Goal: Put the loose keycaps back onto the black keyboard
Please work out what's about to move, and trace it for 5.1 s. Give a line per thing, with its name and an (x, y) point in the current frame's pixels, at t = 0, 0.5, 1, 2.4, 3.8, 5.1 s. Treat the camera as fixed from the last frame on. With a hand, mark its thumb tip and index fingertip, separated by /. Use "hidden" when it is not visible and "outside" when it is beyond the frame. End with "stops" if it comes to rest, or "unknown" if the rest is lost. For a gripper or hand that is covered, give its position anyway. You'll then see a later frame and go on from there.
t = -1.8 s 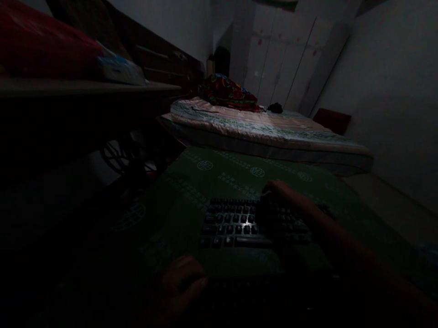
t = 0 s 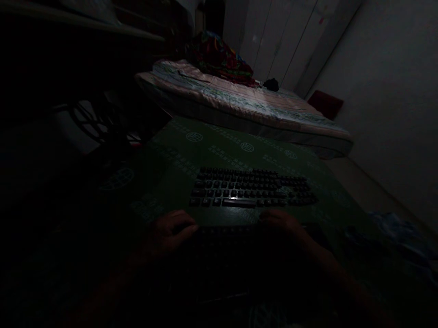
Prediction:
small black keycap: (259, 218) (256, 226) (257, 226) (259, 230) hidden hidden
left hand: (196, 226)/(196, 231) (196, 227)/(196, 230) (196, 227)/(196, 230) (196, 226)/(195, 230) (197, 221)/(193, 225) (195, 208)/(190, 207)
right hand: (266, 227)/(258, 226) (264, 229)/(257, 231) (263, 230)/(258, 232) (260, 242)/(257, 232) (260, 229)/(260, 229) (259, 227)/(262, 223)

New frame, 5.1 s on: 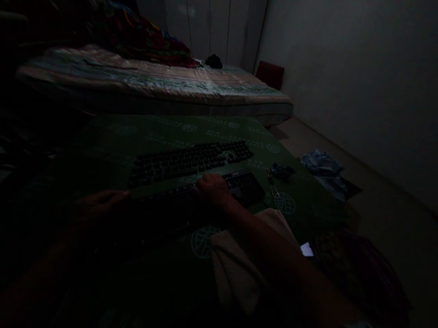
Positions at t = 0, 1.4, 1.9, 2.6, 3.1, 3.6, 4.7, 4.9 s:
left hand: (126, 194)/(126, 197) (126, 200)/(128, 204) (121, 197)/(126, 207) (109, 193)/(120, 205) (105, 194)/(118, 206) (111, 197)/(122, 209) (105, 197)/(122, 207) (104, 196)/(121, 208)
right hand: (192, 190)/(200, 188) (199, 189)/(198, 191) (201, 188)/(196, 185) (210, 179)/(206, 177) (204, 186)/(198, 184) (203, 190)/(198, 187) (204, 193)/(200, 189) (204, 192)/(201, 189)

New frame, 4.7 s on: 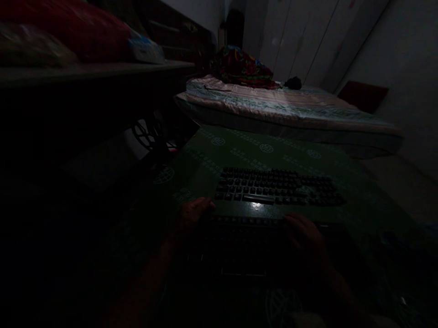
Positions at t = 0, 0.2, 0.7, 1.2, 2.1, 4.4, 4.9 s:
left hand: (211, 199)/(214, 209) (211, 198)/(214, 209) (215, 205)/(215, 212) (213, 224)/(219, 210) (212, 230)/(220, 214) (217, 223)/(218, 209) (215, 223)/(218, 210)

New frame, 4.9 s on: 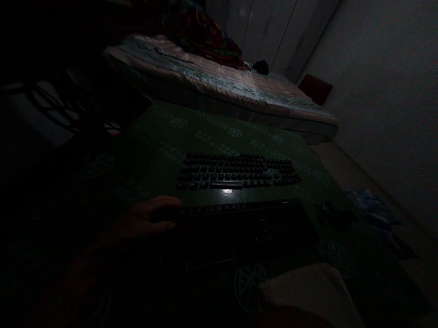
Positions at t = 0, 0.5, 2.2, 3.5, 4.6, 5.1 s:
small black keycap: hidden (239, 153) (240, 156) (255, 164) (273, 215) (266, 210)
left hand: (175, 222)/(179, 206) (171, 224)/(181, 208) (166, 228)/(178, 210) (166, 228)/(177, 211) (168, 226)/(179, 208) (171, 225)/(180, 208)

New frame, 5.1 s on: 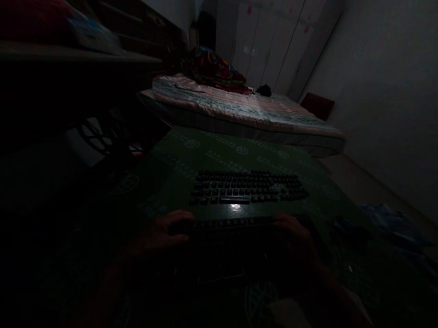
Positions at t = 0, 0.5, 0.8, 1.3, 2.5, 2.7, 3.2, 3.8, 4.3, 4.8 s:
small black keycap: (274, 222) (260, 215) (257, 218) (257, 218) (257, 219) (257, 219) (258, 221) (261, 220) hidden hidden
right hand: (278, 231)/(271, 230) (264, 223)/(258, 222) (263, 224)/(257, 223) (264, 223)/(258, 224) (262, 224)/(259, 224) (263, 222)/(259, 225) (259, 229)/(255, 222) (262, 227)/(257, 221) (262, 227)/(258, 222) (271, 221)/(264, 216)

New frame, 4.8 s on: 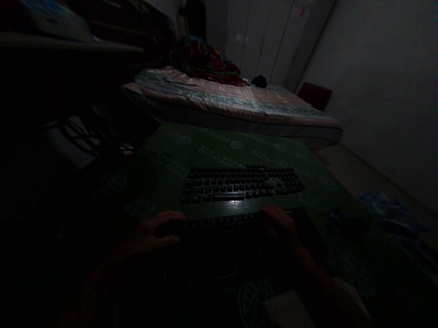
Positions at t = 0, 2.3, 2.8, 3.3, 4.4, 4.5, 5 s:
left hand: (178, 237)/(185, 220) (174, 241)/(183, 223) (174, 240)/(184, 223) (172, 243)/(183, 225) stops

